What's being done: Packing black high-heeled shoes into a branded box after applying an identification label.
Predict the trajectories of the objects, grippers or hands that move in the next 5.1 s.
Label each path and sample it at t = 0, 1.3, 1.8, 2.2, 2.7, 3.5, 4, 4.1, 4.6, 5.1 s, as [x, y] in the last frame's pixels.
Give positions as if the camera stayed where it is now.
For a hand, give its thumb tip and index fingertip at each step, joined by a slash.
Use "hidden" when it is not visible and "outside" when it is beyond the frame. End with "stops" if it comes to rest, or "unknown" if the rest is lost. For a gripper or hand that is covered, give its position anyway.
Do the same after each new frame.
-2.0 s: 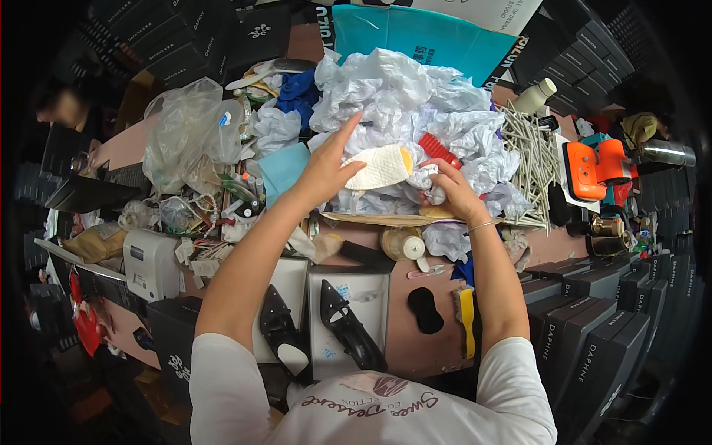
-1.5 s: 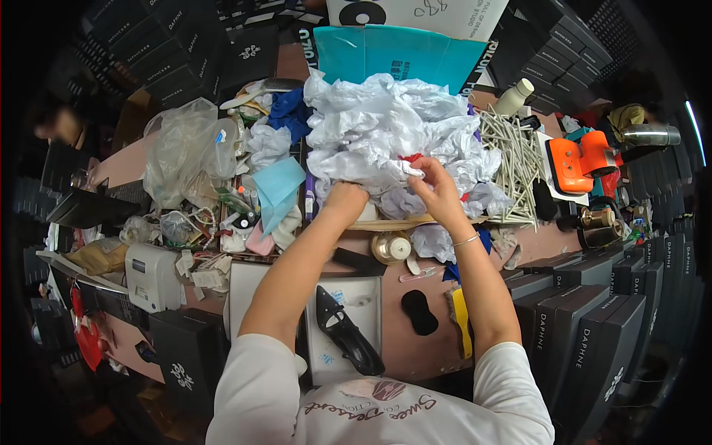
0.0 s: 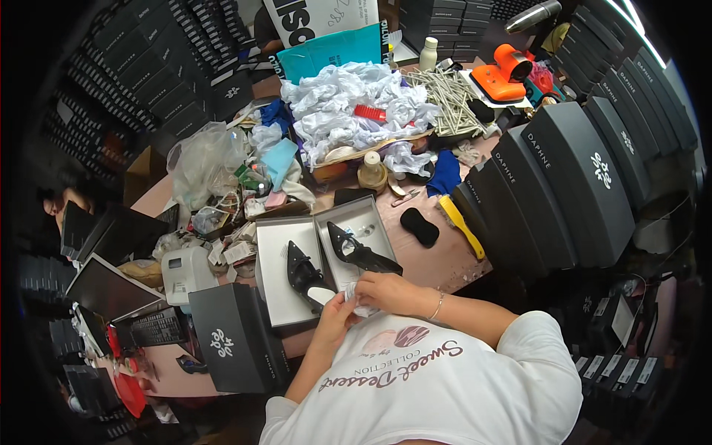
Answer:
large white tissue paper sheet: [358, 297] [372, 269] [354, 268] [368, 277] [360, 278] [366, 281] [346, 267] [348, 264] [354, 255] [377, 233]
small crumpled white tissue paper: [407, 160] [407, 160] [407, 160] [407, 160] [407, 160] [407, 160] [407, 160] [407, 160] [407, 160] [338, 237]
left hand: [355, 305]/[357, 293] [336, 288]/[341, 271] [327, 272]/[336, 267] [328, 280]/[329, 270] [348, 265]/[341, 252] [276, 272]/[274, 263] [342, 283]/[326, 269] [341, 264]/[332, 256] [323, 256]/[326, 252] [345, 246]/[346, 242]
right hand: [364, 302]/[361, 292] [376, 250]/[378, 253] [381, 263]/[380, 251] [396, 267]/[394, 260] [365, 280]/[361, 266] [402, 259]/[401, 257] [382, 266]/[383, 264] [377, 271]/[376, 267] [414, 177]/[417, 162] [380, 266]/[362, 254]

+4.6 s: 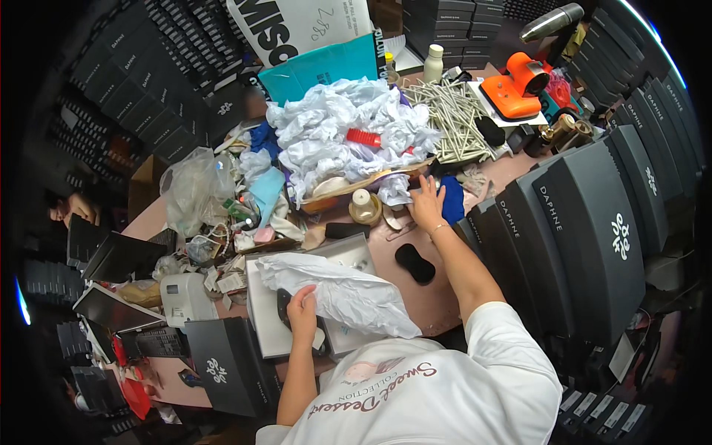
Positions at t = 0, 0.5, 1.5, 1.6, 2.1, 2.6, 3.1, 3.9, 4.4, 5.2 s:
large white tissue paper sheet: [343, 294] [365, 274] [362, 301] [361, 303] [351, 295] [357, 325] [352, 331] [333, 316] [326, 291] [337, 326]
small crumpled white tissue paper: [396, 190] [320, 288] [327, 172] [327, 172] hidden hidden hidden hidden hidden hidden
crumpled white tissue paper sheet: hidden hidden [417, 143] [417, 143] [423, 148] [325, 290] [321, 297] [335, 256] [319, 237] [326, 315]
left hand: [311, 296]/[315, 290] [331, 289]/[334, 284] [337, 306]/[339, 305] [336, 308]/[338, 306] [328, 300]/[327, 289] [332, 306]/[336, 307] [322, 325]/[317, 317] [313, 333]/[304, 328] [305, 308]/[301, 309] [292, 325]/[300, 319]
right hand: [410, 206]/[414, 190] [366, 314]/[347, 302] [343, 192]/[342, 193] [346, 187]/[348, 186] [436, 148]/[439, 144] [367, 343]/[359, 327] [371, 291]/[367, 285] [352, 268]/[343, 254] [338, 285]/[328, 252] [391, 314]/[370, 308]

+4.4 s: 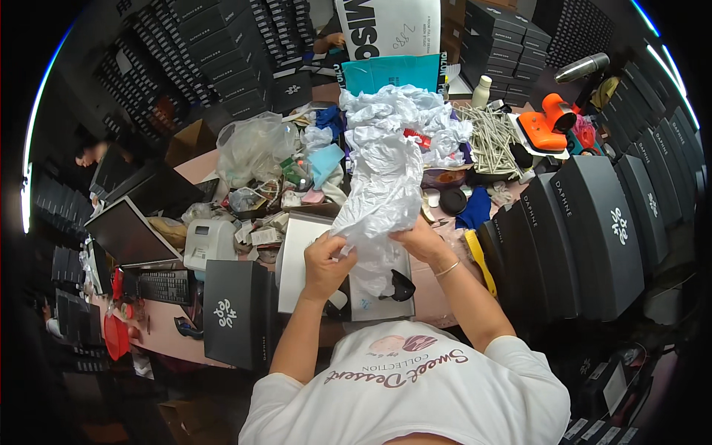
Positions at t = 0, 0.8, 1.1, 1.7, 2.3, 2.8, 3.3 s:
large white tissue paper sheet: [375, 239] [383, 265] [403, 256] [382, 275] [373, 286] [385, 276] [387, 285]
crumpled white tissue paper sheet: [384, 189] [376, 252] [392, 241] [378, 258] [371, 276] [384, 265] [383, 277]
left hand: [353, 249]/[349, 249] [339, 257]/[352, 250] [364, 243]/[370, 207] [382, 278]/[381, 255] [357, 275]/[375, 260] [369, 273]/[371, 258] [378, 288]/[383, 272]
right hand: [387, 235]/[383, 209] [435, 257]/[420, 247] [396, 248]/[393, 224] [395, 245]/[386, 231] [401, 278]/[377, 268] [397, 274]/[390, 263] [403, 291]/[384, 247]

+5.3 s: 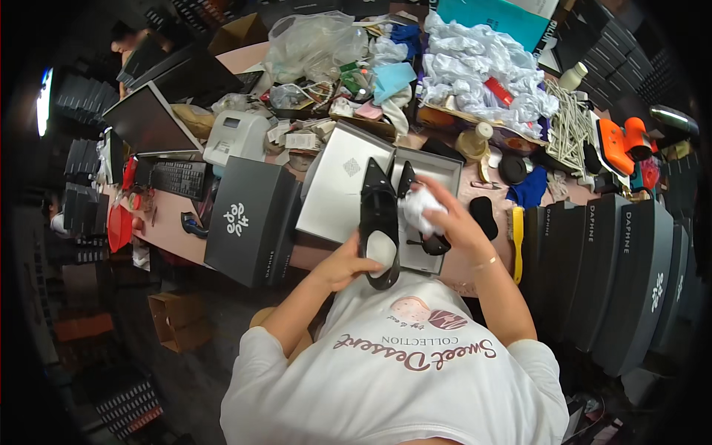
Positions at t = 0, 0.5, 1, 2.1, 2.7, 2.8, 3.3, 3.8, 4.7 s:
black studded high-heeled shoe: [379, 225] [407, 255] [399, 254] [386, 240] [406, 245] [408, 247] [416, 231] [414, 228] [354, 216]
large white tissue paper sheet: [423, 209] [427, 191] [432, 200] [424, 196] [404, 227] [405, 228] [415, 214] [413, 210] hidden
crumpled white tissue paper sheet: [423, 209] [427, 191] [432, 200] [424, 196] [404, 227] [405, 228] [415, 214] [413, 210] hidden
left hand: [378, 264]/[379, 225] [385, 294]/[390, 236] [376, 285]/[386, 256] [394, 211]/[401, 213] [404, 231]/[396, 217] [406, 236]/[394, 218] [408, 250]/[402, 218] [404, 253]/[397, 219] [352, 217]/[373, 214]
right hand: [426, 213]/[417, 181] [431, 186]/[420, 185] [434, 194]/[422, 196] [424, 202]/[429, 186] [411, 253]/[413, 225] [414, 254]/[412, 228] [416, 228]/[440, 182] [413, 214]/[427, 172] [463, 268]/[462, 268]

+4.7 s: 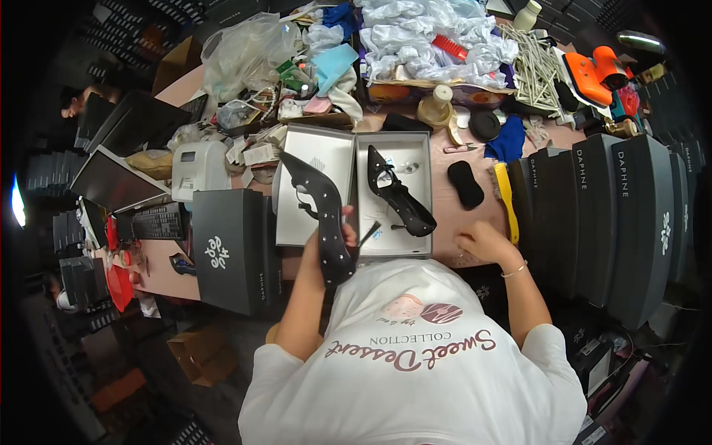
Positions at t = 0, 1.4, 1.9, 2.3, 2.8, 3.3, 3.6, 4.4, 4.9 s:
black studded high-heeled shoe: [327, 217] [320, 226] [340, 219] [361, 209] [472, 191] [479, 175] [454, 188] [387, 247] [373, 177]
translucent white shoe bag: hidden [365, 164] [394, 152] [394, 152] [394, 152] [320, 175] [301, 158] [329, 192] [369, 179]
translucent white shoe bag: hidden [443, 243] [431, 265] hidden hidden hidden hidden hidden hidden
left hand: [326, 218]/[348, 209] [320, 224]/[350, 211] [342, 218]/[369, 213] [360, 213]/[368, 208] [359, 103]/[343, 100] [253, 165]/[253, 171] [298, 146]/[294, 151] [308, 207]/[305, 195] [399, 245]/[412, 235]
right hand: [456, 241]/[456, 241] [396, 171]/[397, 162] [442, 272]/[441, 273] [444, 256]/[440, 248] [471, 235]/[469, 200] [513, 195]/[474, 178] [505, 217]/[455, 187] [412, 263]/[395, 242] [375, 224]/[371, 195]

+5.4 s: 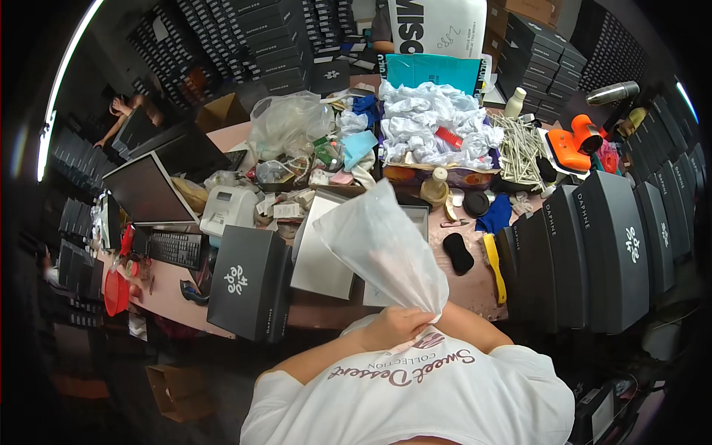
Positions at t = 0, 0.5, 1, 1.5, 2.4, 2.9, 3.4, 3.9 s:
black studded high-heeled shoe: [387, 258] [305, 246] [454, 275] [402, 245] [384, 255] stops
black studded high-heeled shoe: [406, 254] [406, 254] [406, 254] [353, 244] [343, 250] [343, 250] [344, 262] [356, 275]
translucent white shoe bag: [384, 247] [313, 240] [450, 272] [397, 243] [384, 255] stops
translucent white shoe bag: hidden hidden hidden hidden [427, 278] [350, 275] [263, 332] [288, 322]
left hand: [423, 327]/[432, 316] [316, 267]/[300, 257] [413, 295]/[398, 258] [342, 261]/[356, 260] [420, 308]/[418, 264] [364, 304]/[328, 275] [243, 337]/[234, 323] [277, 312]/[277, 300]
right hand: [384, 274]/[379, 252] [378, 300]/[369, 280] [452, 281]/[440, 274] [399, 271]/[404, 256] [440, 273]/[441, 277] [350, 254]/[353, 266] [352, 285]/[361, 273] [396, 274]/[374, 274]

